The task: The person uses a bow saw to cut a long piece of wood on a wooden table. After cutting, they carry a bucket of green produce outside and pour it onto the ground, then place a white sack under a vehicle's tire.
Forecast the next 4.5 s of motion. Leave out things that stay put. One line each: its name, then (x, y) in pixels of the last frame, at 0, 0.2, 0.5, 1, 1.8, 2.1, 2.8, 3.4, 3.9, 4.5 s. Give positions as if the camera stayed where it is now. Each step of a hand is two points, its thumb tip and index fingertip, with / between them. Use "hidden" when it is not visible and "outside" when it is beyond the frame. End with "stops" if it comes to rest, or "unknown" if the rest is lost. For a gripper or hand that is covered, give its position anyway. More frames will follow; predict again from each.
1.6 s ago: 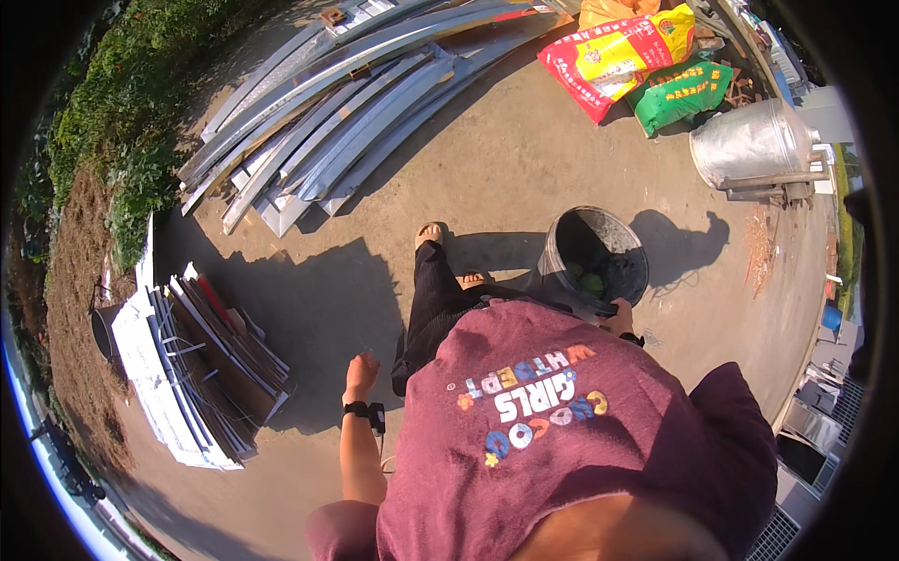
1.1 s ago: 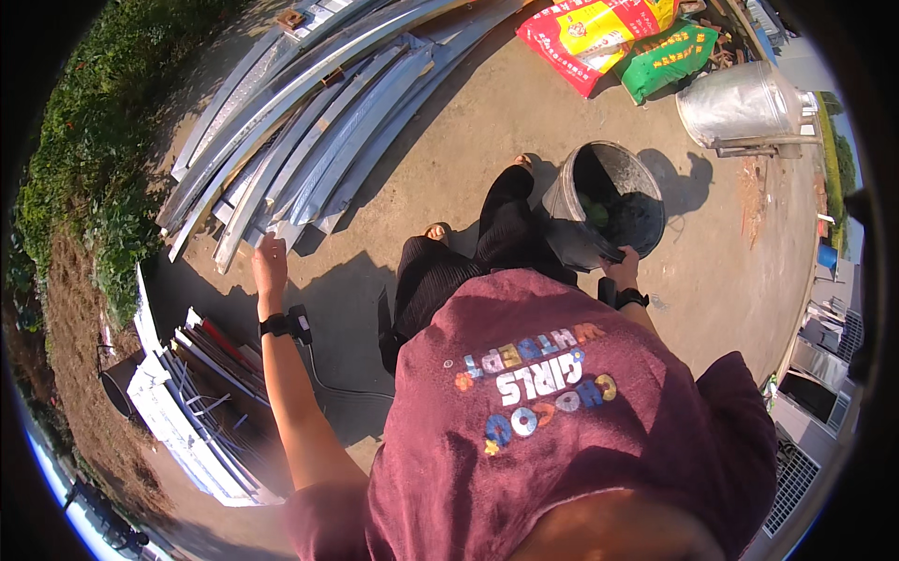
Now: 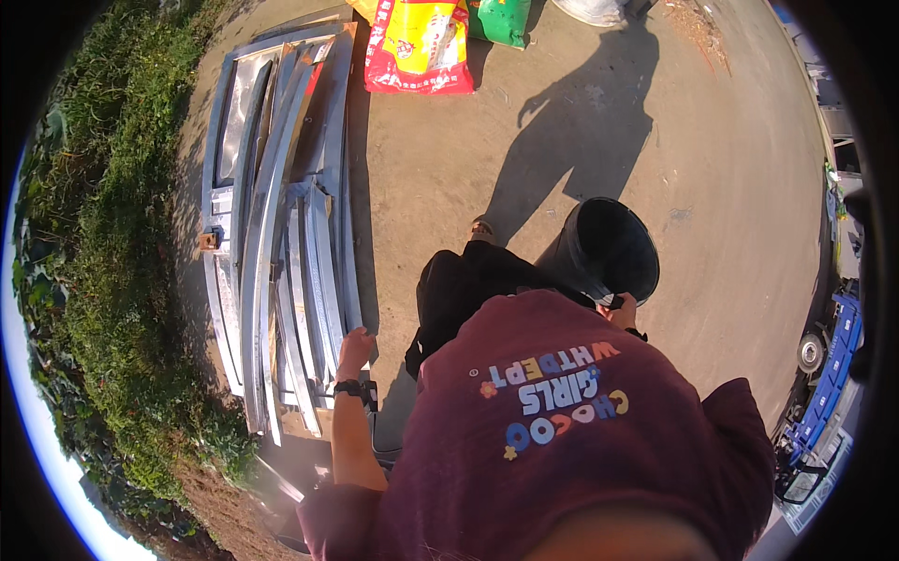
dark grey plastic bucket: (604, 255) (613, 256) (611, 264) (572, 308) (612, 306) (609, 280) (596, 325) (538, 326) (552, 342) (548, 307)
green lotus seed pods: hidden hidden hidden hidden (608, 309) (600, 313) (580, 323) (561, 335) (545, 346) (545, 313)
left hand: (368, 335)/(363, 331) (373, 281)/(368, 270) (349, 227)/(345, 218) (302, 205)/(298, 199) (420, 74)/(419, 68) (464, 13)/(471, 7) (408, 79)/(406, 76) (537, 57)/(549, 55) (467, 133)/(478, 124) (274, 268)/(271, 255)
right hand: (612, 294)/(608, 294) (624, 301)/(619, 302) (620, 306)/(614, 306) (558, 345)/(561, 349) (580, 330)/(582, 333) (605, 324)/(605, 327) (556, 330)/(571, 346) (515, 355)/(520, 365) (544, 375)/(536, 379) (564, 349)/(558, 354)

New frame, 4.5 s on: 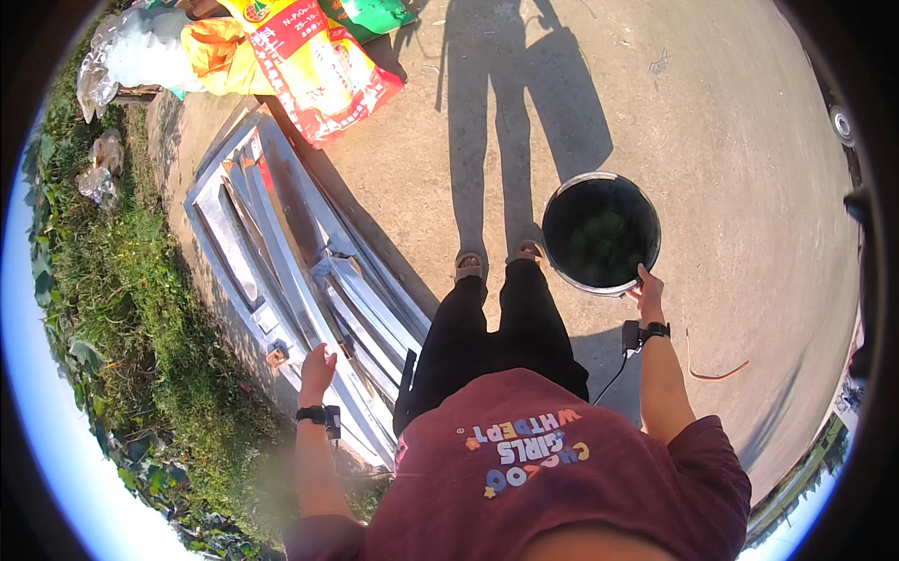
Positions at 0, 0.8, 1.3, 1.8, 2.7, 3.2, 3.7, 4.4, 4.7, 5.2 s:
dark grey plastic bucket: (600, 234) (481, 223) (462, 242) (483, 238) (489, 245) (490, 250) (480, 255) (466, 261) (474, 263) (507, 257)
green lotus seed pods: (601, 241) hidden hidden (449, 232) (444, 234) (441, 236) (433, 235) (426, 226) (431, 233) (447, 238)
left hand: (335, 355)/(327, 345) (440, 434)/(433, 426) (474, 447)/(468, 443) (486, 435)/(481, 431) (517, 436)/(509, 432) (517, 448)/(513, 445) (522, 448)/(517, 445) (504, 451)/(502, 447) (519, 447)/(516, 443) (522, 445)/(519, 441)
right hand: (637, 265)/(635, 273) (487, 219)/(499, 226) (454, 245)/(462, 245) (542, 227)/(555, 242) (545, 230)/(560, 238) (535, 234)/(553, 233) (507, 237)/(524, 235) (479, 239)/(495, 234) (500, 237)/(514, 240) (536, 239)/(549, 238)

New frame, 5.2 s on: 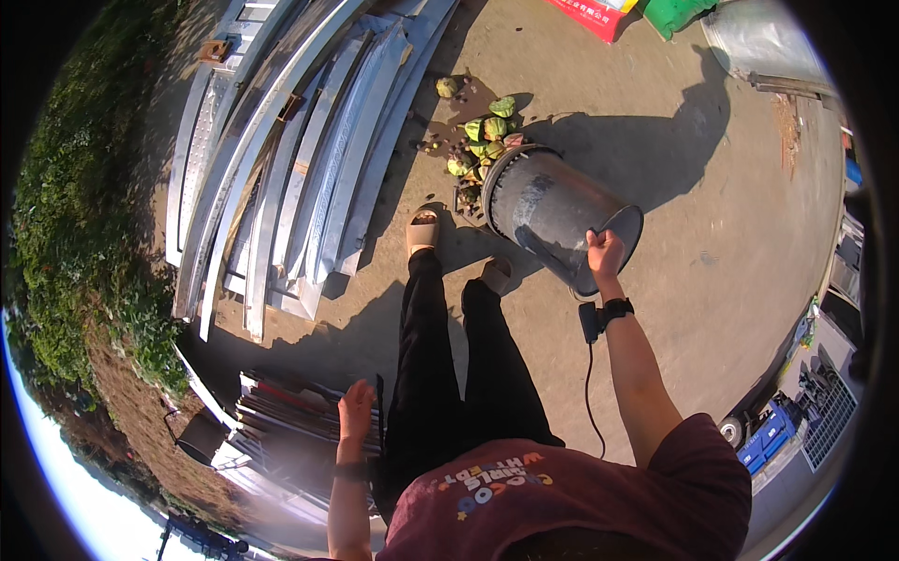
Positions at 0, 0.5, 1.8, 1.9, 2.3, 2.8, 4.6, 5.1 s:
dark grey plastic bucket: (559, 215) (573, 224) (586, 303) (587, 305) (588, 306) stops
left hand: (368, 391)/(365, 382) (353, 375)/(354, 367) (378, 342)/(371, 327) (372, 335)/(365, 321) (330, 342)/(327, 330) (317, 309)/(315, 296) (355, 407)/(352, 399) (383, 403)/(382, 392)
right hand: (587, 233)/(597, 245) (620, 260)/(629, 274) (595, 336)/(589, 339) (592, 325)/(587, 330) (616, 283)/(625, 286) (553, 325)/(559, 322) (588, 293)/(604, 275) (588, 298)/(605, 282)

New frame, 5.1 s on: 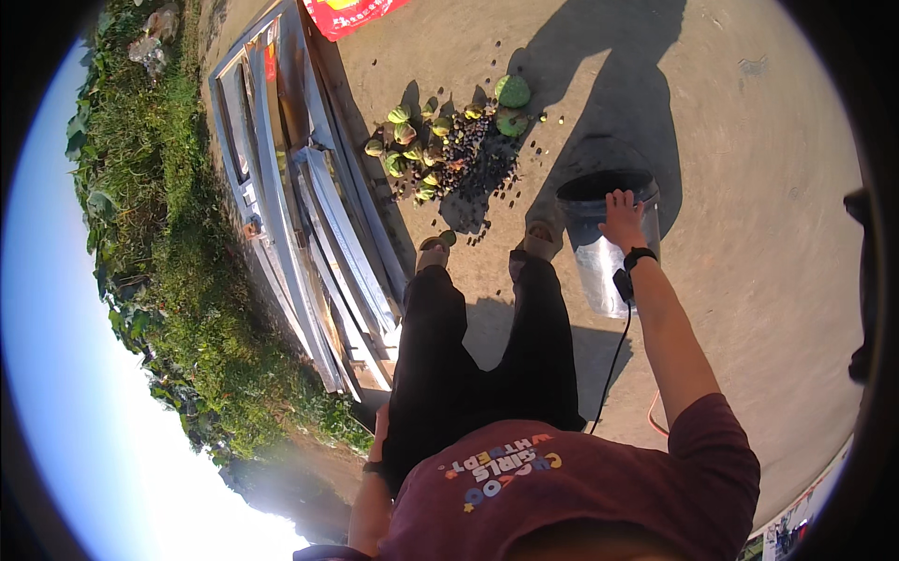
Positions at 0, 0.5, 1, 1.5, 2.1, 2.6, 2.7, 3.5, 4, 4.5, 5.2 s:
dark grey plastic bucket: (610, 238) (617, 236) (686, 258) (825, 302) (839, 326) hidden hidden hidden hidden hidden hidden
left hand: (397, 406)/(401, 399) (355, 435)/(356, 428) (439, 331)/(443, 332) (817, 148)/(809, 146) (791, 78)/(781, 75) unknown
right hand: (602, 227)/(610, 194) (622, 219)/(621, 207) (689, 299)/(701, 285) (802, 331)/(809, 336) (838, 344)/(840, 353) unknown

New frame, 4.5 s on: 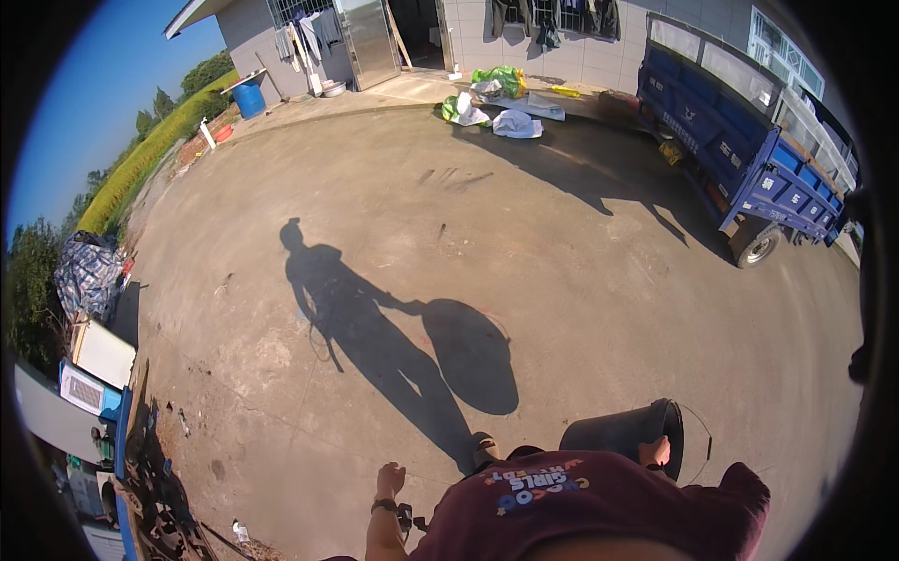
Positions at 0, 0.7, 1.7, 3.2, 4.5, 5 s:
dark grey plastic bucket: (625, 439) (538, 278) (455, 153) (449, 78) (447, 86) (447, 86)
left hand: (403, 469)/(396, 465) (380, 364)/(375, 372) (352, 198)/(349, 204) (385, 63)/(385, 65) (402, 83)/(402, 85) (414, 78)/(411, 80)
right hand: (644, 447)/(656, 444) (548, 256)/(558, 254) (456, 130)/(464, 129) (440, 69)/(444, 67) (456, 100)/(456, 103) (505, 128)/(509, 134)

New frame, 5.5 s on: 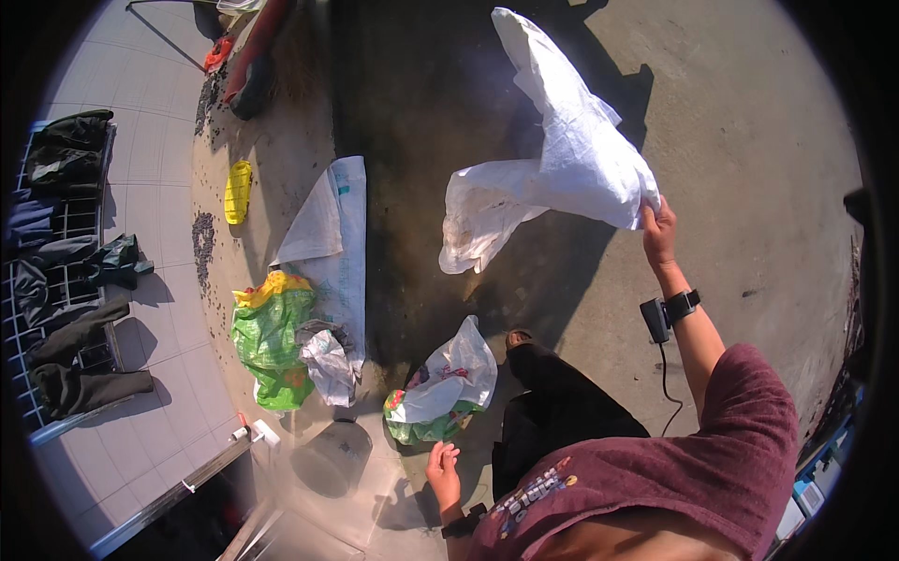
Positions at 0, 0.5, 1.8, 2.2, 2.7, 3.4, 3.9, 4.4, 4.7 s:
white woven sack with green fish print: (562, 157) (734, 210) hidden hidden hidden hidden outside outside outside
left hand: (446, 452)/(443, 443) (562, 387)/(554, 386) unknown
right hand: (644, 208)/(640, 207) (760, 138)/(759, 147) unknown

